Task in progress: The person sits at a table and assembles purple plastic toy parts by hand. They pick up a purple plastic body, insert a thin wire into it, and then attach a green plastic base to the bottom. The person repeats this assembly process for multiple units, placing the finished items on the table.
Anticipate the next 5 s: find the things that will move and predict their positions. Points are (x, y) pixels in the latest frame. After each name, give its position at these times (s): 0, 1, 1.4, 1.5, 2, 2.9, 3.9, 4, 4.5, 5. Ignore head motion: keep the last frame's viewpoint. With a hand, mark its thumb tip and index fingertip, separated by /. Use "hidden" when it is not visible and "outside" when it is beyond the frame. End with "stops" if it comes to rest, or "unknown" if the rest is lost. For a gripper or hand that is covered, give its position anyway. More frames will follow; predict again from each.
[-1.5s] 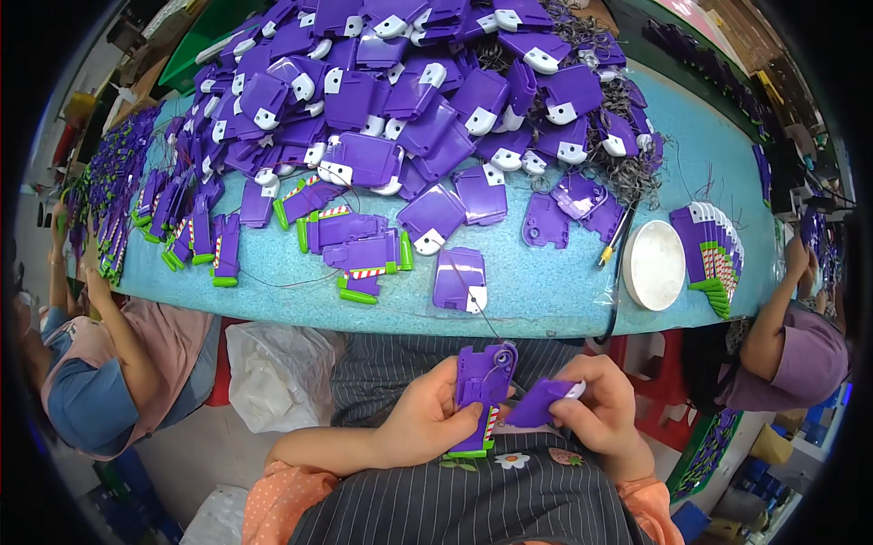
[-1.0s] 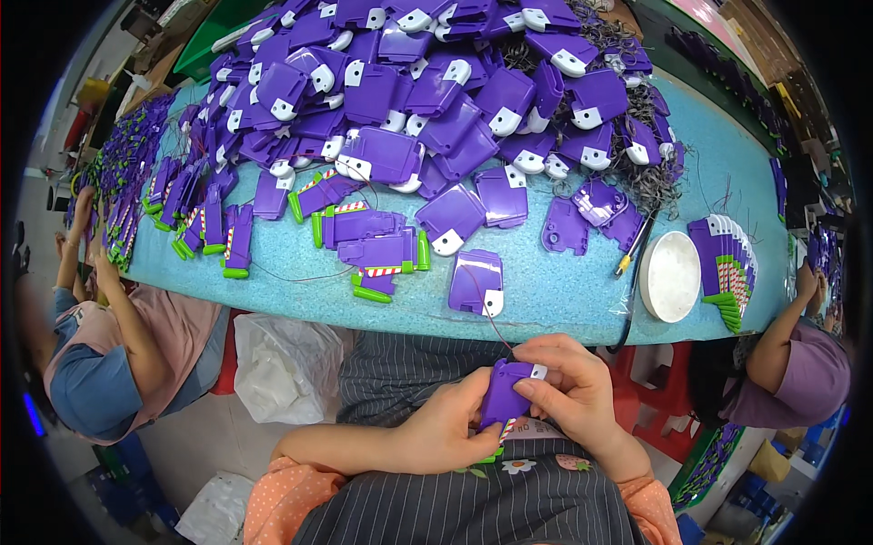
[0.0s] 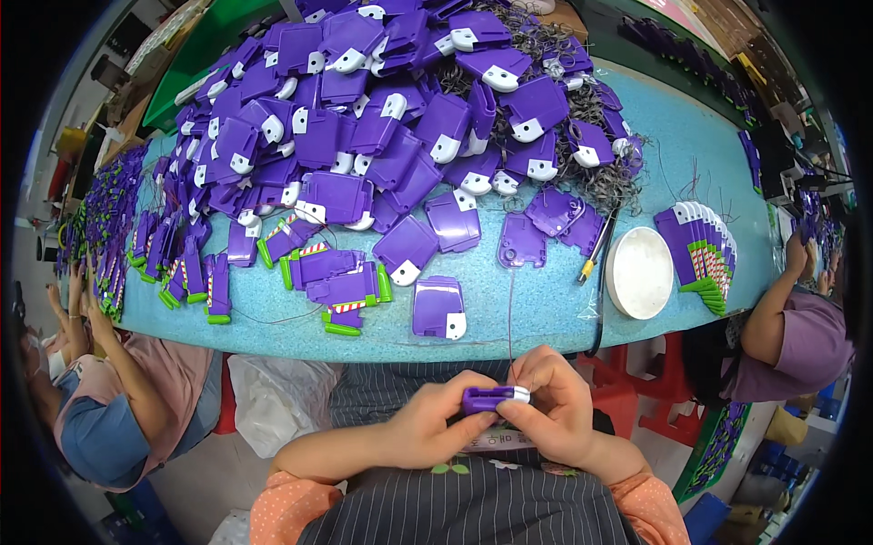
purple toy wing assembly with green tip: (488, 405) (488, 397) (505, 413) (503, 423) (681, 339) (680, 254) stops
purple cover with white corner: (496, 396) (481, 382) (513, 404) (548, 391) (695, 311) (669, 221) stops
purple cover with white corner: (438, 307) (438, 307) (438, 307) (438, 307) (443, 306) (497, 340) (490, 297) stops
purple inner plate with round socket: hidden hidden hidden hidden hidden (489, 346) (349, 345) (357, 349) (361, 337) (389, 362)
purple striped wing piece with green tip: (349, 287) (349, 287) (349, 287) (349, 287) (349, 287) (349, 287) (346, 293) (357, 293) (410, 308) (418, 405)
left hand: (486, 418)/(499, 386) (478, 393)/(479, 377) (490, 420)/(501, 398) (494, 429)/(504, 407) (451, 386)/(455, 314) (456, 372)/(478, 320) (336, 342)/(349, 323) (347, 348)/(359, 328) (354, 343)/(372, 320) (380, 378)/(404, 345)
right hand: (498, 412)/(518, 398) (496, 408)/(499, 391) (529, 406)/(520, 347) (519, 412)/(512, 360) (685, 326)/(701, 308) (471, 396)/(507, 298) (407, 309)/(376, 278) (420, 309)/(397, 285) (438, 336)/(435, 297) (450, 411)/(443, 397)

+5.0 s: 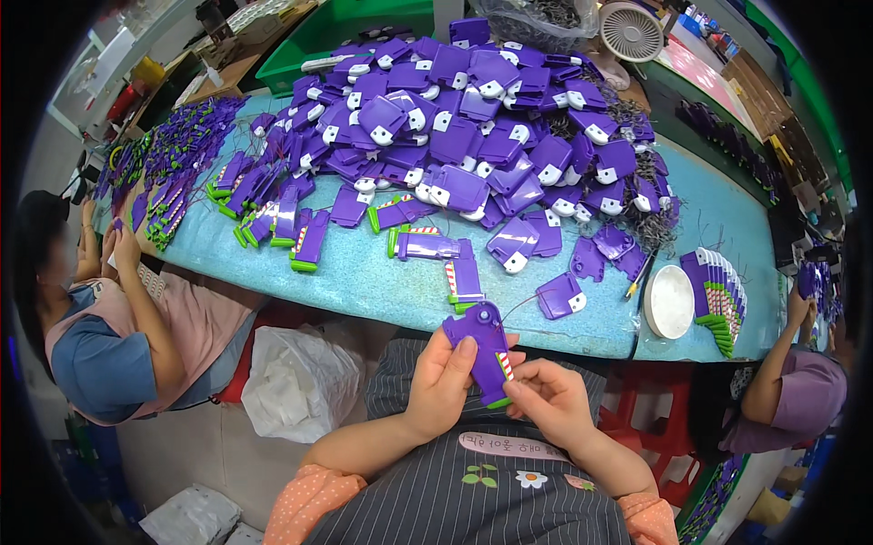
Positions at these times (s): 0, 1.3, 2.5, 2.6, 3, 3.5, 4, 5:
purple inner plate with round socket: (475, 331) (510, 381) (508, 392) (510, 392) (506, 392) (514, 375) (501, 352) (537, 367)
purple striped wing piece with green tip: (492, 373) (514, 408) (517, 431) (521, 439) (511, 438) (520, 399) (501, 382) (541, 407)
left hand: (468, 342)/(488, 320) (508, 400)/(514, 373) (508, 412)/(513, 382) (508, 416)/(517, 383) (502, 417)/(512, 387) (510, 395)/(513, 365) (496, 364)/(509, 343) (531, 386)/(544, 362)
right hand: (514, 387)/(507, 376) (539, 375)/(548, 377) (529, 404)/(528, 381) (527, 404)/(524, 387) (521, 407)/(518, 390) (538, 385)/(535, 377) (588, 264)/(589, 253) (678, 333)/(679, 330)

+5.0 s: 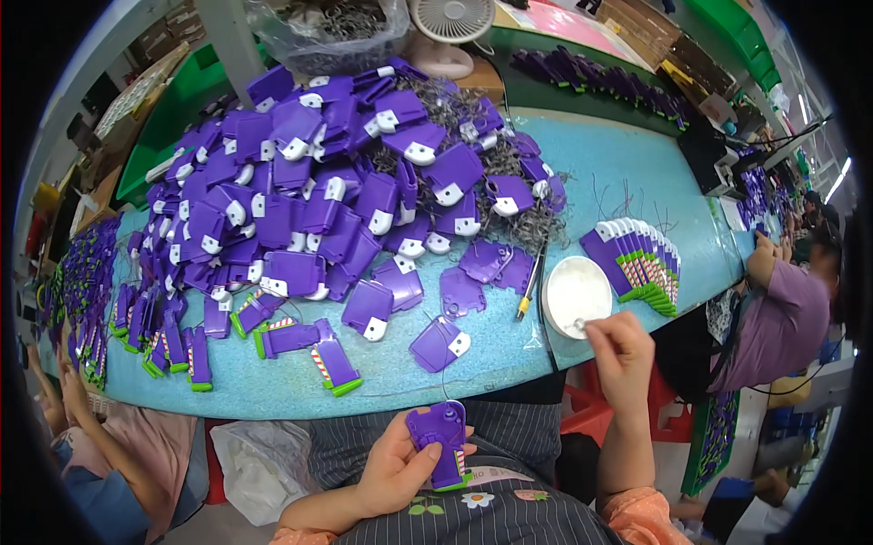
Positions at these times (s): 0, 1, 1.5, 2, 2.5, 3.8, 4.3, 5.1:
purple cover with white corner: (439, 343) (439, 343) (472, 418) (444, 443) (442, 447) (452, 423) (603, 245) (573, 252)
purple inner plate with round socket: (436, 424) (473, 458) (431, 442) (434, 449) (438, 455) (452, 436) hidden hidden
purple striped wing piece with green tip: (449, 466) (457, 481) (424, 487) (432, 484) (431, 475) (475, 425) (625, 268) (597, 280)
purple cover with white corner: (368, 308) (368, 308) (368, 308) (368, 308) (368, 308) (368, 308) (395, 344) (436, 414)
left hand: (435, 445)/(443, 415) (463, 473)/(477, 451) (437, 472)/(440, 432) (453, 469)/(453, 437) (445, 466)/(442, 437) (452, 441)/(429, 405) (393, 377)/(366, 326) (388, 418)/(387, 388)
right hand: (596, 329)/(596, 326) (491, 445)/(502, 433) (484, 416)/(484, 395) (460, 441)/(445, 414) (461, 447)/(473, 433) (489, 423)/(491, 410) (620, 259)/(638, 248) (430, 431)/(438, 369)

